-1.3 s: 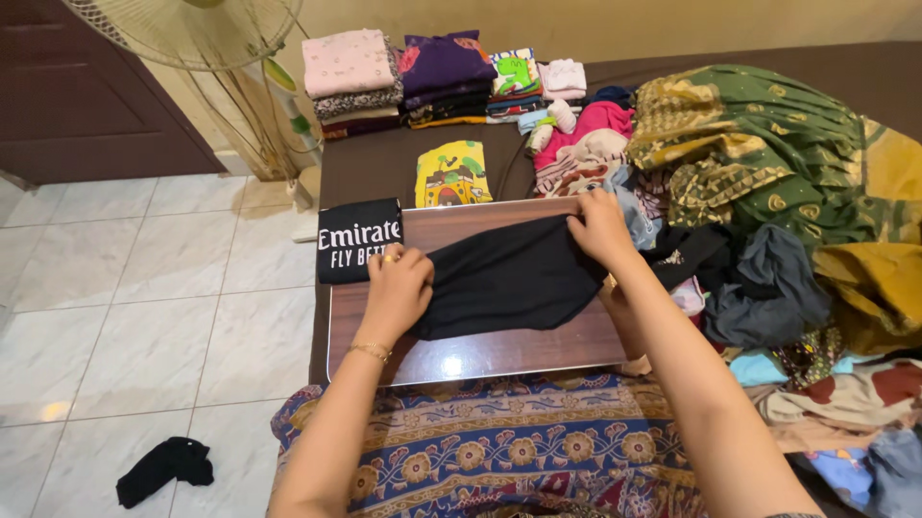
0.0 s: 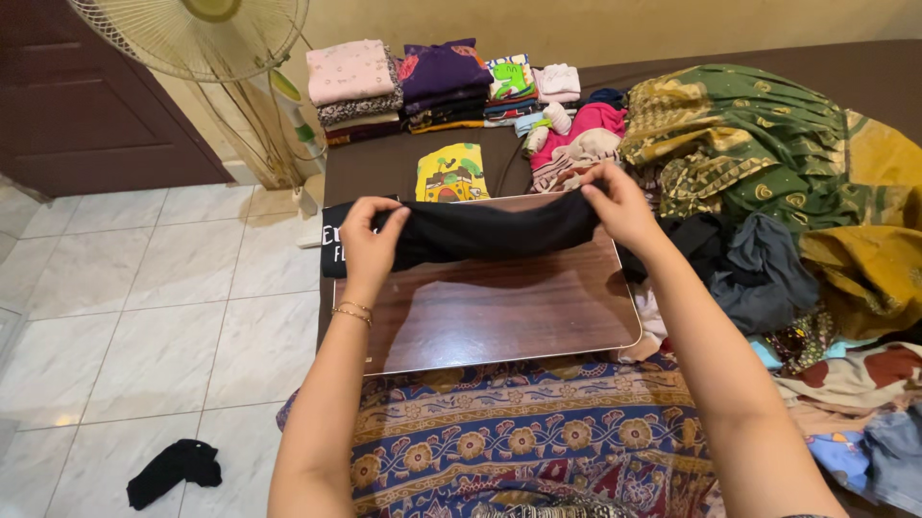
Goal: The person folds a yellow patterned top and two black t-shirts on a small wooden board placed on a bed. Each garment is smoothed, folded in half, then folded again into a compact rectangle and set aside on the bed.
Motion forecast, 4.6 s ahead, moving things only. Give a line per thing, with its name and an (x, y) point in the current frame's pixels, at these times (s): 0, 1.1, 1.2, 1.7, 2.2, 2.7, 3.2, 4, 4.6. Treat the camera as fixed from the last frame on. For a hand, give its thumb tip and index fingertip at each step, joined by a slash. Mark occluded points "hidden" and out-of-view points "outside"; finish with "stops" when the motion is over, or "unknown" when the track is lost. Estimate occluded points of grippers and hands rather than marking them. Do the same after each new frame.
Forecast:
plain black garment: (493, 232) (495, 271) (495, 271) (500, 272) (496, 268) (491, 253) (501, 247) (500, 240) (503, 239)
left hand: (399, 210)/(391, 209) (496, 278)/(482, 245) (490, 277)/(469, 239) (516, 336)/(512, 324) (531, 300)/(525, 301) (533, 265)/(527, 238) (543, 269)/(531, 233) (536, 294)/(525, 272) (515, 282)/(507, 271)
right hand: (591, 187)/(593, 180) (508, 279)/(513, 245) (525, 274)/(535, 239) (588, 311)/(586, 305) (571, 296)/(581, 282) (560, 264)/(577, 251) (599, 256)/(610, 254) (572, 280)/(567, 264) (573, 250)/(574, 251)

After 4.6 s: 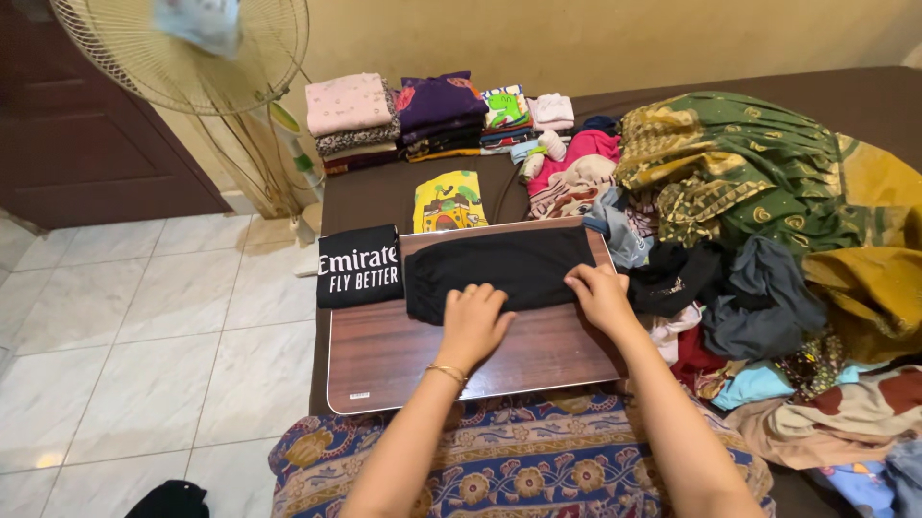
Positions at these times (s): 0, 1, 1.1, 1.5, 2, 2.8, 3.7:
plain black garment: (498, 273) (463, 318) (470, 319) (472, 321) (482, 319) (480, 323) (477, 295)
left hand: (511, 317)/(503, 306) (484, 364)/(486, 360) (449, 334)/(459, 324) (417, 333)/(444, 314) (518, 305)/(504, 268) (500, 290)/(503, 259) (467, 277)/(494, 273)
right hand: (569, 282)/(571, 283) (508, 347)/(490, 324) (515, 352)/(497, 329) (528, 319)/(533, 288) (532, 265)/(537, 249) (516, 262)/(519, 246) (506, 275)/(495, 270)

